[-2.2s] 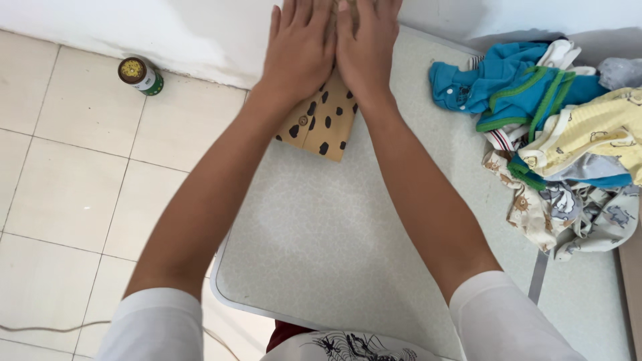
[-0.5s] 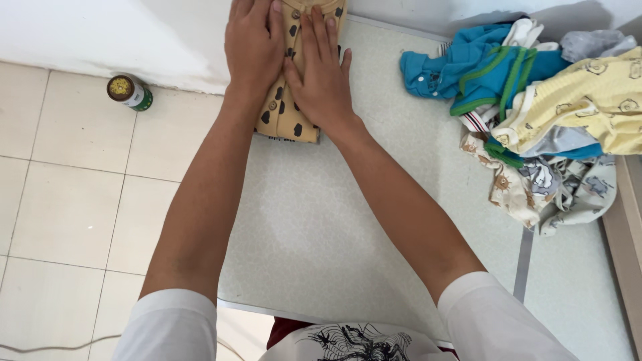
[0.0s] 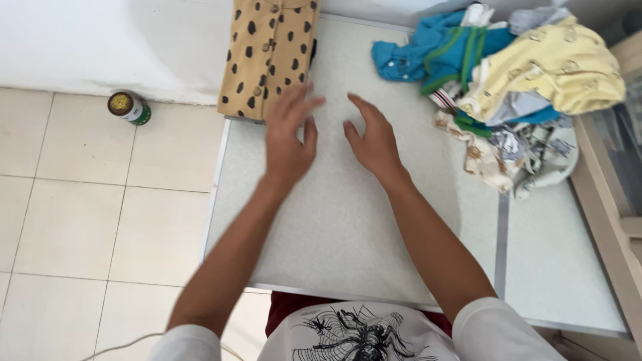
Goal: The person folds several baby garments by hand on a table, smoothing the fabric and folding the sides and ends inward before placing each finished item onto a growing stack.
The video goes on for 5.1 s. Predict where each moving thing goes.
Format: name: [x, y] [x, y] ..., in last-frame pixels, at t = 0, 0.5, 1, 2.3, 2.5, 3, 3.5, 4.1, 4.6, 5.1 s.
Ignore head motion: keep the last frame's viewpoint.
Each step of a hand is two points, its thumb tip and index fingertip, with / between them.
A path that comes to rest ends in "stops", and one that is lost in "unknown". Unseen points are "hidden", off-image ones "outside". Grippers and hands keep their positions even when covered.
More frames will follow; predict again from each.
blue baby romper: [419, 52] [419, 52] [419, 52] [419, 52] [419, 52] [432, 41] [435, 68] [436, 113] [430, 101] [461, 139]
left hand: [308, 120]/[319, 102] [369, 173]/[374, 153] [368, 175]/[372, 159] [381, 141]/[389, 120] [397, 96]/[403, 69] [408, 61]/[407, 46] [463, 37]/[479, 14] [407, 78]/[412, 37] unknown
right hand: [346, 124]/[351, 95] [429, 189]/[432, 172] [434, 191]/[433, 178] [426, 153]/[426, 135] [406, 132]/[410, 109] [408, 125]/[409, 104] [453, 73]/[509, 19] [485, 103]/[505, 37] [556, 50]/[557, 40] [586, 108]/[559, 91]

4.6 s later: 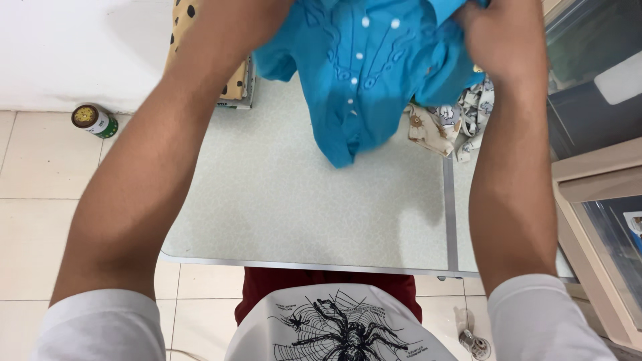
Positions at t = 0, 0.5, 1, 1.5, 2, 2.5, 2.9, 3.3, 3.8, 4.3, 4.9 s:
blue baby romper: [359, 70] [376, 95] [378, 179] [362, 174] [353, 173] [344, 169] [323, 184] [329, 188] [336, 188] [332, 190] [331, 190]
right hand: [463, 8]/outside [493, 60]/[464, 44] [476, 174]/[439, 173] [352, 179]/[361, 146] [357, 182]/[362, 148] [371, 179]/[373, 144] [346, 187]/[348, 158] [368, 176]/[362, 150] [373, 173]/[366, 151] [370, 180]/[362, 156] [392, 123]/[398, 104]

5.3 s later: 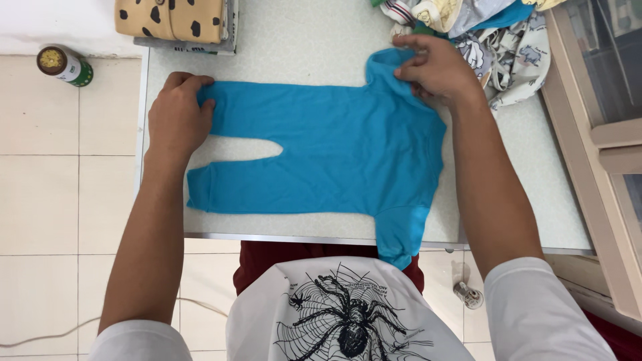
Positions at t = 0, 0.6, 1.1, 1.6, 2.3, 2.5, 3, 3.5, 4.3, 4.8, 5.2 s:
blue baby romper: [326, 148] [325, 148] [322, 148] [322, 156] [320, 161] stops
left hand: [210, 103]/[210, 83] [212, 105]/[209, 80] [204, 101]/[208, 78] [198, 112]/[206, 105] [200, 122]/[203, 113] [205, 126]/[205, 117] [206, 125]/[206, 118] [204, 120]/[203, 116] [197, 122]/[194, 106] [265, 129]/[261, 102] [398, 211]/[404, 189]
right hand: [397, 73]/[396, 43] [387, 56]/[401, 57] [407, 24]/[415, 8] [450, 144]/[437, 132] [417, 126]/[420, 107] [411, 147]/[409, 114] [411, 163]/[413, 121] [408, 156]/[421, 124] [409, 164]/[414, 136] [396, 150]/[404, 116] [436, 145]/[412, 119]

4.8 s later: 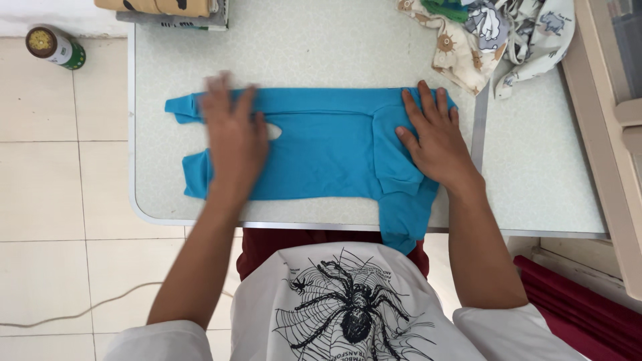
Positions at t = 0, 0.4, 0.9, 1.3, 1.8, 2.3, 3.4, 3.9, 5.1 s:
blue baby romper: [321, 143] [318, 146] [319, 146] [320, 145] [320, 145] [320, 144] [314, 119] stops
left hand: [258, 114]/[252, 85] [401, 195]/[407, 171] [344, 128]/[343, 107] [329, 98]/[327, 85] [323, 95]/[324, 90] [347, 120]/[346, 91] [254, 92]/[242, 62] [381, 231]/[382, 226] [325, 168]/[330, 153]
right hand: [397, 130]/[405, 93] [439, 123]/[413, 96] [421, 108]/[416, 87] [412, 99]/[413, 90] [414, 93]/[417, 85] [387, 110]/[385, 93] [357, 93]/[360, 59] [411, 90]/[394, 74] [407, 170]/[396, 155]

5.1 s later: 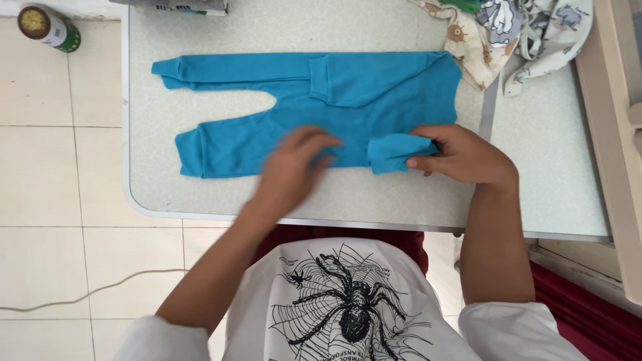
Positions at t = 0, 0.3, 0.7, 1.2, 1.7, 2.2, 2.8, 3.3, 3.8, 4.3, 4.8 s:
blue baby romper: [317, 110] [317, 109] [315, 101] [314, 100] [313, 100] [316, 100] [312, 100] stops
left hand: [328, 160]/[333, 144] [232, 186]/[228, 160] [211, 136]/[207, 129] [207, 123]/[198, 123] [207, 116]/[197, 112] [251, 105]/[242, 86] [367, 68]/[380, 58] [341, 99]/[339, 79] [330, 103]/[339, 87] [333, 98]/[340, 85] [344, 98]/[344, 66]
right hand: [411, 165]/[400, 150] [429, 137]/[412, 127] [436, 97]/[421, 95] [428, 91]/[423, 80] [414, 119]/[418, 76] [407, 101]/[422, 73] [412, 123]/[427, 84] [420, 131]/[406, 114] [420, 132]/[401, 110] [413, 134]/[411, 125] [370, 108]/[366, 76]

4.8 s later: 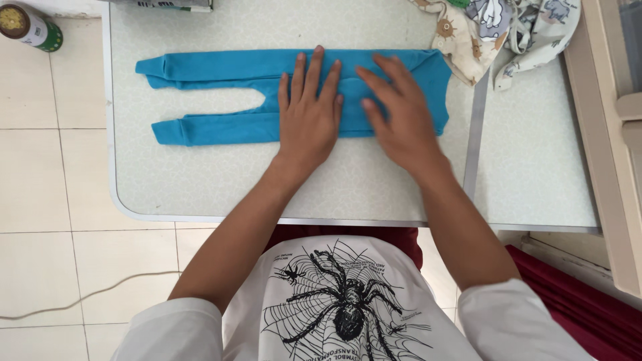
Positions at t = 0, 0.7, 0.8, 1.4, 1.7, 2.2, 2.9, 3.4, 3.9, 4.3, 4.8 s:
blue baby romper: [302, 95] [302, 91] [302, 91] [300, 92] [298, 93] [322, 100] [336, 95] [339, 96] [348, 94] [370, 91] [380, 96]
left hand: [338, 94]/[338, 62] [237, 78]/[221, 44] [220, 80]/[208, 51] [177, 57]/[139, 54] [184, 59]/[160, 59] [285, 104]/[277, 74] [284, 93]/[283, 63] [202, 137]/[177, 111] [261, 93]/[233, 70] [424, 109]/[422, 83] [361, 136]/[375, 105]
right hand: [364, 104]/[360, 71] [327, 98]/[336, 60] [325, 98]/[335, 59] [307, 94]/[315, 53] [286, 95]/[288, 50] [281, 65]/[282, 38] [372, 60]/[375, 48] [373, 64]/[378, 50] [395, 49]/[399, 33] [429, 55]/[434, 38] [435, 97]/[446, 96]

